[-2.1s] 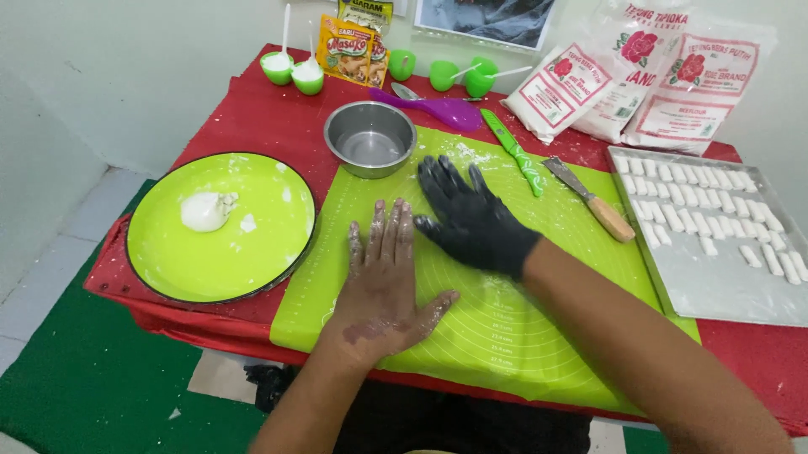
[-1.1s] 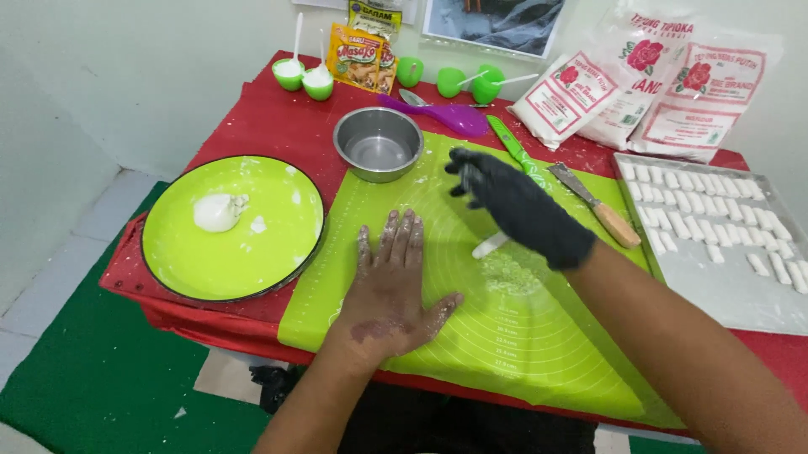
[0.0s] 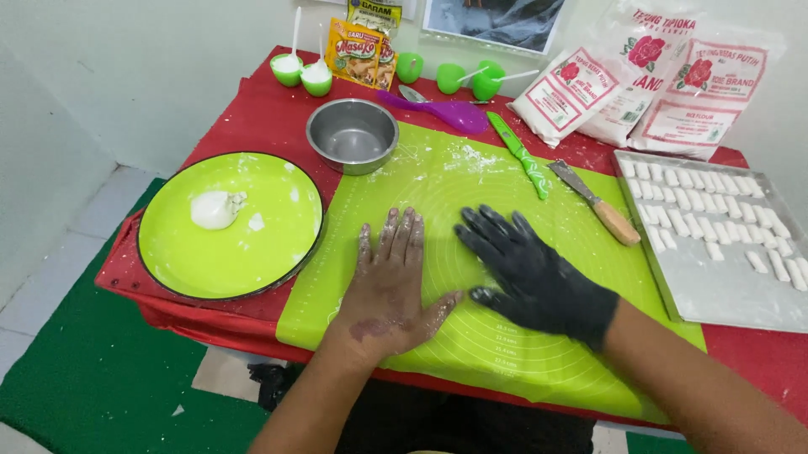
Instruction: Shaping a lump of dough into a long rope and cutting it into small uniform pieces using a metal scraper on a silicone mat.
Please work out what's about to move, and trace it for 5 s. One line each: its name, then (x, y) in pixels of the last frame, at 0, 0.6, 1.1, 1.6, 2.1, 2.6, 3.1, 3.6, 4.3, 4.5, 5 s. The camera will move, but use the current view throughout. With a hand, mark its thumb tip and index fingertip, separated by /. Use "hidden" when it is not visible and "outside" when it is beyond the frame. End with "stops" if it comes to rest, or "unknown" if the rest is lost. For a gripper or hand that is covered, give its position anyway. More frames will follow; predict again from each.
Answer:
white dough rope: (503, 249) (520, 257) (471, 229) (509, 248) (513, 250) (509, 246) (504, 242) (506, 262) (490, 226) (486, 217) (508, 252)
right hand: (473, 294)/(458, 229) (469, 301)/(458, 231) (413, 169)/(414, 125) (487, 334)/(477, 256) (460, 293)/(446, 228) (402, 185)/(397, 146) (475, 322)/(465, 248) (473, 302)/(462, 231) (414, 190)/(405, 149) (430, 256)/(422, 200) (502, 326)/(491, 251)

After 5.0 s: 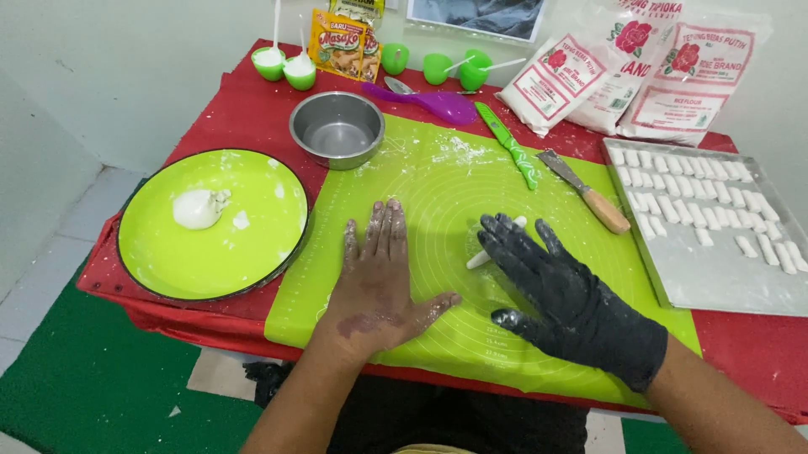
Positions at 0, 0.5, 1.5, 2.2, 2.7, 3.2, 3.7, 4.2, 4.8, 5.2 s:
white dough rope: (496, 243) (481, 214) (496, 240) (448, 218) (462, 209) (460, 211) (474, 229) (471, 232) (480, 224) (480, 224)
right hand: (492, 319)/(479, 243) (399, 221)/(392, 171) (489, 315)/(472, 247) (395, 172)/(389, 134) (463, 171)/(449, 140) (439, 237)/(424, 179) (505, 290)/(491, 216) (458, 234)/(440, 170) (514, 188)/(480, 143) (528, 179)/(492, 142)

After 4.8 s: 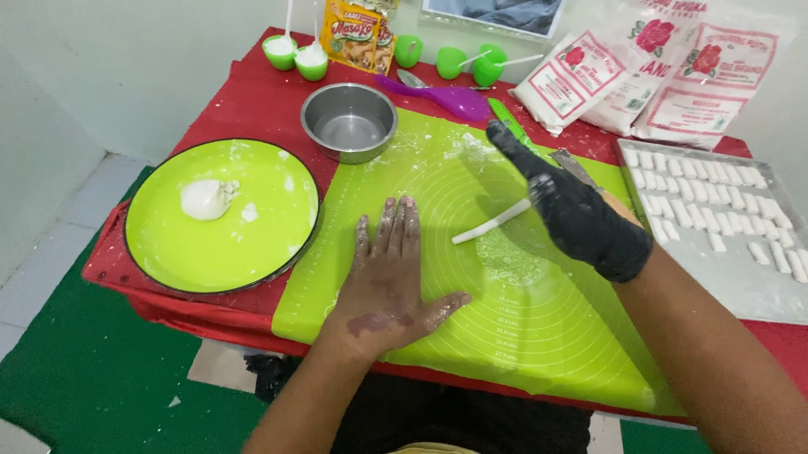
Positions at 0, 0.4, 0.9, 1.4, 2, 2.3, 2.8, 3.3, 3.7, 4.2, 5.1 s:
white dough rope: (492, 223) (492, 223) (486, 229) (486, 229) (495, 249) (501, 246) (482, 227) (488, 221) (512, 246) (506, 254) (485, 227)
right hand: (532, 188)/(496, 141) (547, 179)/(510, 140) (483, 230)/(465, 177) (464, 172)/(452, 130) (477, 246)/(465, 177) (516, 206)/(495, 150) (447, 168)/(433, 130) (447, 246)/(432, 192) (491, 317)/(482, 236) (484, 248)/(462, 181) (481, 214)/(462, 168)

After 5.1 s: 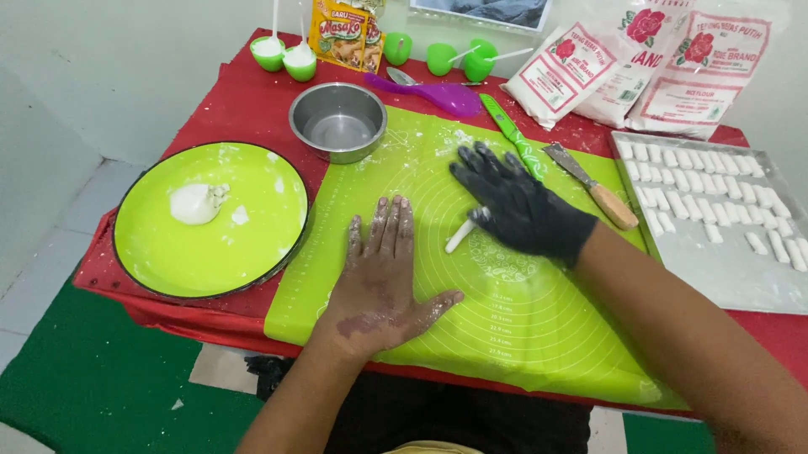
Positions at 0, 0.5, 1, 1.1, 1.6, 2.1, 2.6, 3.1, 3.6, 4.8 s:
white dough rope: (472, 223) (492, 231) stops
metal scraper with wooden handle: (592, 185) (594, 187) (595, 188) (596, 187) (632, 158) (547, 190) (535, 190) (517, 191) (523, 189) (597, 212)
right hand: (473, 210)/(452, 164) (535, 205)/(528, 158) (589, 194)/(602, 197) (596, 190)/(609, 192) (659, 131)/(665, 127) (566, 165)/(570, 154) (544, 165)/(550, 160) (509, 168)/(526, 159) (518, 169)/(537, 155) (491, 227)/(472, 205)

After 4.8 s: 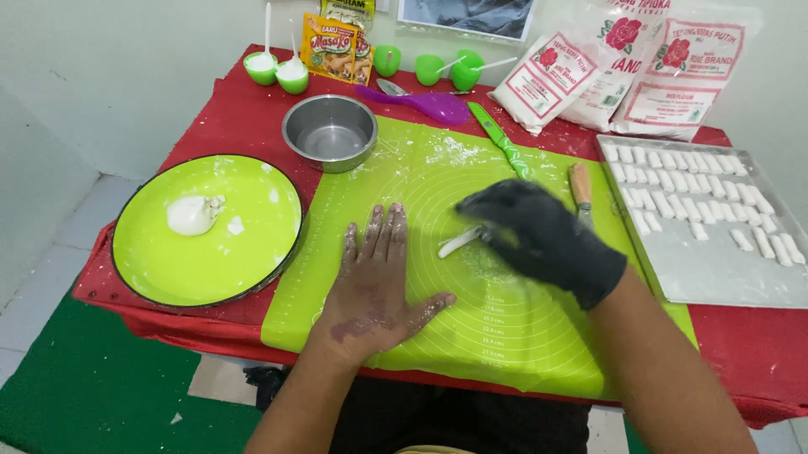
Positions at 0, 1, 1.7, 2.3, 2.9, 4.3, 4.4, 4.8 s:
white dough rope: (461, 241) hidden hidden (464, 262) (427, 222) (458, 252) stops
left hand: (454, 295)/(402, 211) (442, 295)/(367, 208) (443, 302)/(366, 212) (447, 312)/(371, 215) stops
right hand: (479, 229)/(460, 208) (422, 287)/(405, 222) (398, 256)/(397, 195) (461, 288)/(450, 210) (384, 162)/(384, 123) (522, 219)/(504, 194) (522, 220)/(504, 200) (524, 224)/(501, 202)

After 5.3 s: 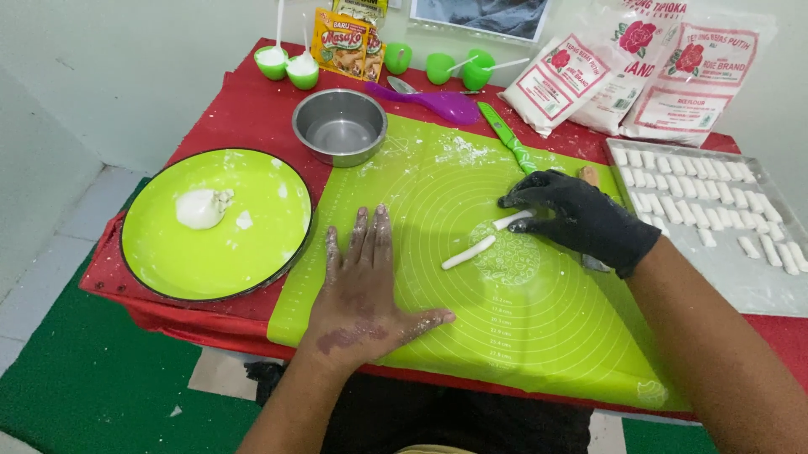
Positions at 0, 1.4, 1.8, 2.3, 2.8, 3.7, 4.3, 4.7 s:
white dough rope: (468, 252) (468, 252) (468, 252) (468, 252) (468, 252) (446, 249) (432, 247) (469, 278)
short white dough piece: (514, 219) (507, 214) (505, 212) (499, 206) stops
left hand: (454, 315)/(384, 213) (454, 316)/(384, 212) (454, 317)/(385, 213) (452, 316)/(383, 212) (454, 315)/(384, 212) (419, 286)/(374, 204) (400, 274)/(367, 206) (434, 291)/(398, 225)
right hand: (518, 229)/(501, 203) (520, 220)/(506, 192) (524, 214)/(512, 183) (508, 227)/(498, 180) (473, 232)/(460, 194) (432, 292)/(419, 228) (410, 252)/(400, 196) (486, 341)/(472, 257)

